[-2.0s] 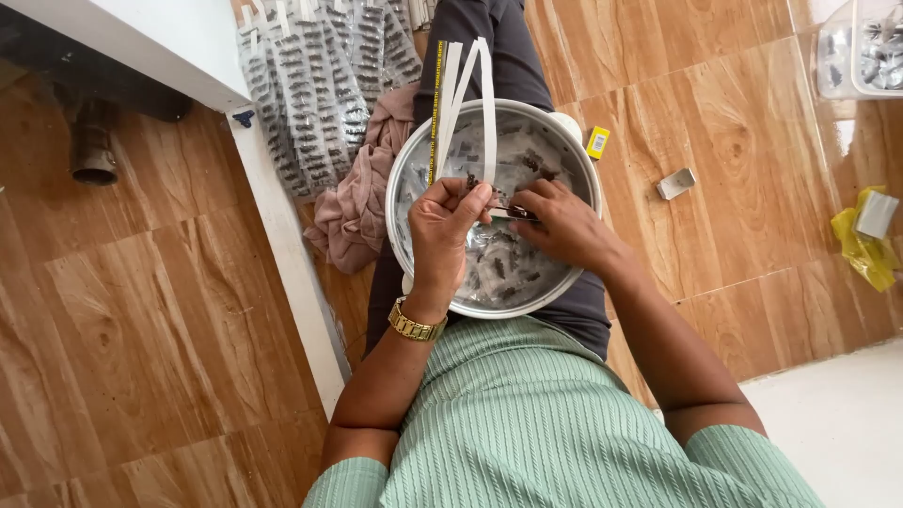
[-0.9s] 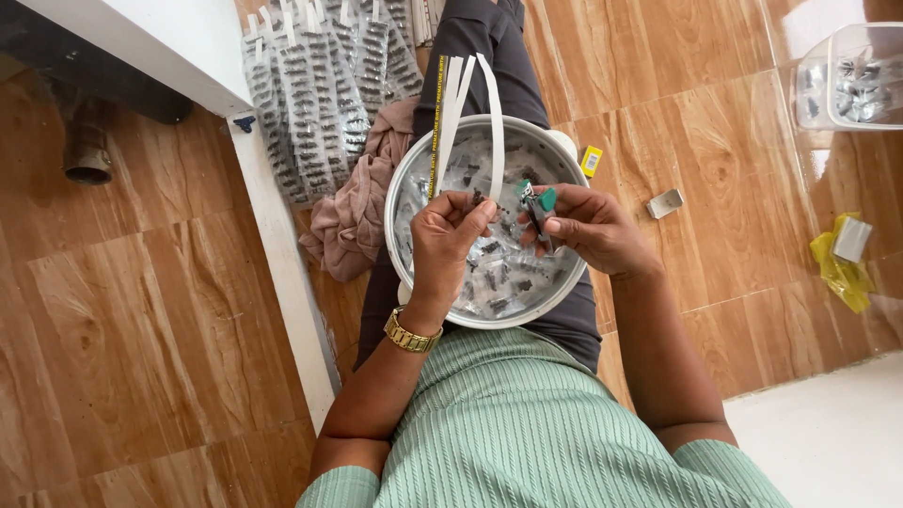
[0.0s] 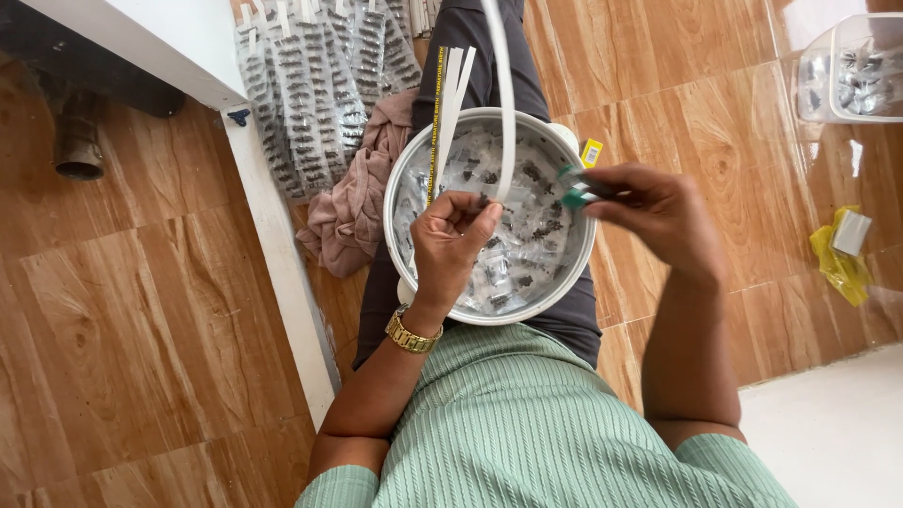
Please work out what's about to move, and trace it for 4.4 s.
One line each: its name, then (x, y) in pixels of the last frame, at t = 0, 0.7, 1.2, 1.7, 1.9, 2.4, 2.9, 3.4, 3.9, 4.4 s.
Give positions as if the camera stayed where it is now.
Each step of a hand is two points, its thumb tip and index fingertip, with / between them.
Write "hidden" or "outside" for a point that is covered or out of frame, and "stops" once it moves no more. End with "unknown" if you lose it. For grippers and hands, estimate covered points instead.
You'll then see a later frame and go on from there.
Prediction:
small green and metal stapler: (584, 188) (616, 240) (560, 211) (548, 217) (546, 214) (538, 212) (538, 212) (537, 221) stops
long white paper strip: (506, 99) (509, 127) (518, 121) (520, 124) (529, 115) (530, 101) (526, 105) (524, 109) (515, 115) (519, 143)
small clear packet of dark bits: (484, 203) (491, 208) (494, 210) (500, 211) (504, 210) (500, 210) (500, 212) (502, 220) (500, 221) (492, 208)
left hand: (497, 207)/(489, 205) (505, 213)/(497, 212) (508, 216)/(500, 214) (511, 219)/(502, 214) (513, 219)/(505, 214) (511, 224)/(501, 217) (512, 227)/(501, 219) (529, 256)/(515, 201) (518, 242)/(474, 165) (514, 224)/(495, 174)
right hand: (586, 212)/(585, 175) (620, 254)/(627, 248) (578, 235)/(561, 208) (558, 232)/(543, 206) (557, 227)/(545, 201) (550, 221)/(541, 205) (551, 224)/(543, 207) (551, 228)/(541, 207) (543, 234)/(538, 214) (534, 235)/(528, 212)

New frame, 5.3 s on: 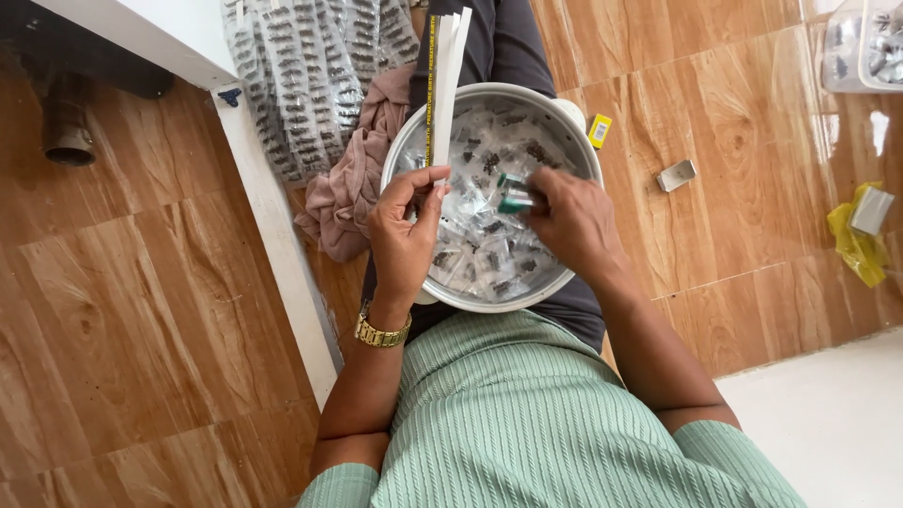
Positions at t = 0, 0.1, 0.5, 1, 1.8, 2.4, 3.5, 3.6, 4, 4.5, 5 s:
small green and metal stapler: (518, 198) (516, 168) (527, 153) (553, 232) (569, 201) (585, 230) (571, 172) (584, 158) (604, 132) (589, 150) (587, 149)
long white paper strip: (449, 92) (445, 90) (446, 94) (519, 137) (510, 75) (519, 117) (572, 67) (566, 66) (538, 89) (540, 64) (524, 64)
small clear packet of dark bits: hidden hidden hidden (494, 196) (496, 205) (516, 206) (500, 203) (508, 200) (517, 189) stops
left hand: (440, 186)/(448, 169) (441, 188)/(452, 170) (445, 186)/(458, 175) (464, 191)/(494, 201) (492, 203)/(501, 197) (515, 199)/(531, 194) (509, 210)/(496, 151) (527, 221)/(478, 139) (521, 210)/(513, 178) (524, 213)/(518, 187) (512, 200)/(510, 185)
right hand: (531, 215)/(535, 193) (521, 181)/(512, 144) (519, 170)/(526, 161) (514, 202)/(516, 199) (512, 210)/(519, 201) (547, 230)/(544, 221) (509, 202)/(531, 199) (518, 192)/(540, 194) (543, 166)/(557, 169) (527, 182)/(542, 181) (527, 181)/(542, 184)

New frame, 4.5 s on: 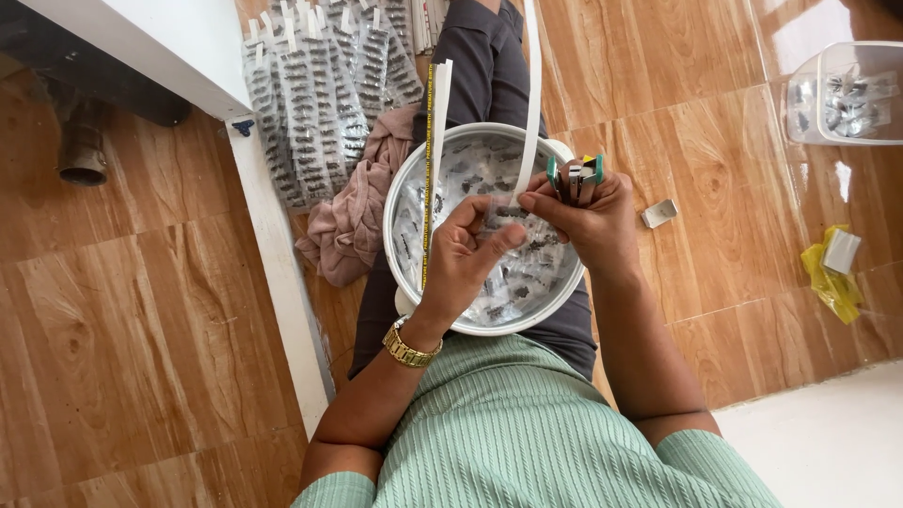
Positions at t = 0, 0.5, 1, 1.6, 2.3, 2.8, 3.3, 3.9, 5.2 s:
small green and metal stapler: (576, 176) (574, 176) (570, 177) (568, 176) (568, 175) (566, 178) (570, 192) (565, 193) (570, 188)
long white paper strip: (533, 102) (519, 102) (528, 104) (523, 105) (503, 126) (495, 129) (502, 141) (510, 129) (534, 129)
left hand: (519, 231)/(512, 208) (507, 221)/(505, 207) (513, 223)/(508, 209) (501, 218)/(507, 209) (499, 216)/(502, 211) (497, 215)/(497, 212) (500, 216)/(500, 214) (501, 216)/(500, 219) (514, 220)/(514, 226)

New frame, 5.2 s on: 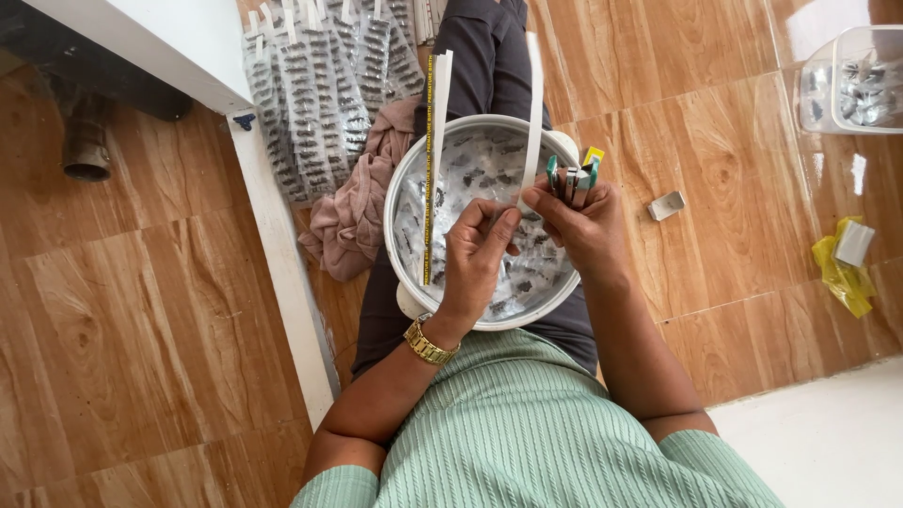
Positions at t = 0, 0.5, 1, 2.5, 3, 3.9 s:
small green and metal stapler: (573, 181) (574, 179) (550, 205) (557, 177) (540, 189) (536, 215)
long white paper strip: (535, 120) (516, 150) (517, 146) (517, 143) (507, 142) (529, 111)
right hand: (528, 193)/(535, 196) (579, 177)/(554, 195) (556, 216)/(543, 202) (527, 198)/(535, 196) (545, 206)/(529, 201) (535, 228)/(530, 204)

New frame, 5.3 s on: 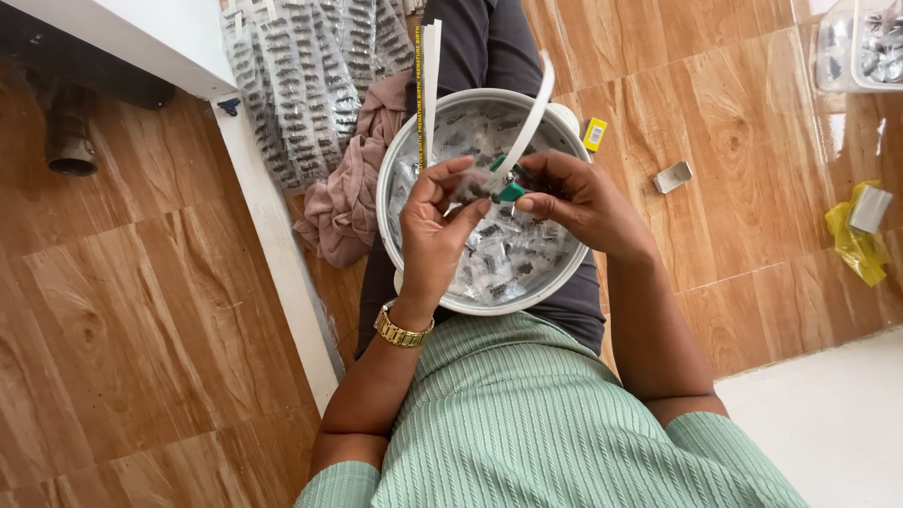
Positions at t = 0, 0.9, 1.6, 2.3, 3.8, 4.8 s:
small green and metal stapler: (509, 183) (524, 201) (572, 162) (546, 188) (573, 181) (583, 155)
long white paper strip: (529, 124) (481, 115) (531, 118) (529, 137) (517, 82) (554, 82)
small clear packet of dark bits: (480, 185) (455, 187) hidden hidden hidden hidden
small clear packet of dark bits: hidden hidden (519, 206) (495, 201) (515, 204) (530, 192)
left hand: (493, 201)/(467, 161) (454, 189)/(448, 163) (504, 211)/(501, 200) (490, 199)/(486, 194) (516, 201)/(510, 194) (527, 205)/(518, 195)
right hand: (514, 205)/(508, 172) (509, 235)/(507, 226) (548, 183)/(540, 179) (499, 208)/(511, 197) (517, 190)/(531, 195) (537, 178)/(547, 175)

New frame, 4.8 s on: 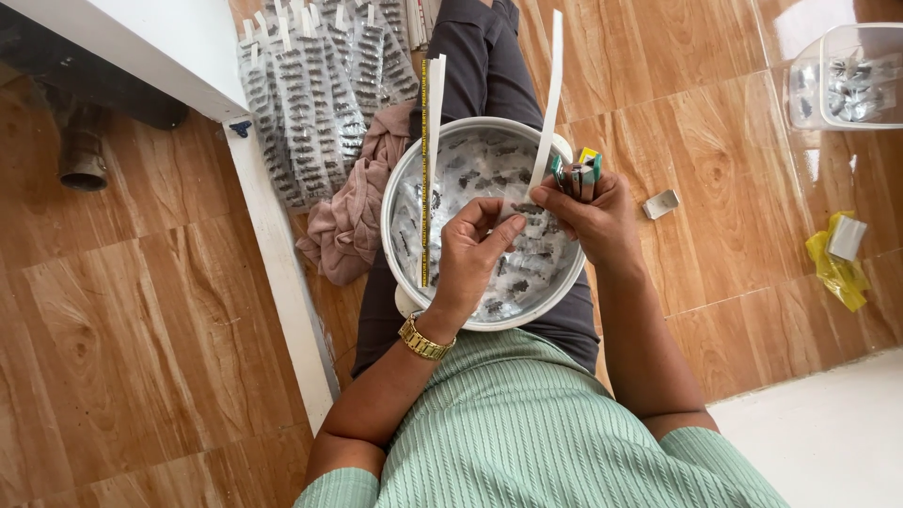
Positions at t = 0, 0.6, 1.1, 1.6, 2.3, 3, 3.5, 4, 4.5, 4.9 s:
small green and metal stapler: (577, 176) (576, 180) (573, 186) (578, 184) (587, 182) (570, 182) (554, 204) (552, 199) (541, 215) (536, 213)
long white paper strip: (550, 110) (549, 120) (549, 115) (554, 113) (528, 157) (524, 147) (523, 150) (529, 148) (535, 149) (529, 144)
left hand: (525, 220)/(517, 211) (525, 209)/(519, 211) (531, 213)/(521, 212) (530, 217)/(517, 218) (521, 214)/(509, 215) (521, 216)/(509, 217) (520, 221)/(506, 221) (525, 227)/(507, 230) stops
right hand: (534, 196)/(543, 194) (533, 199)/(540, 199) (534, 203)/(541, 203) (536, 203)/(544, 203) (586, 186)/(562, 189) (550, 199)/(548, 197) (557, 207)/(543, 221) (557, 212)/(543, 193) (544, 228)/(539, 206) (540, 226)/(535, 206)

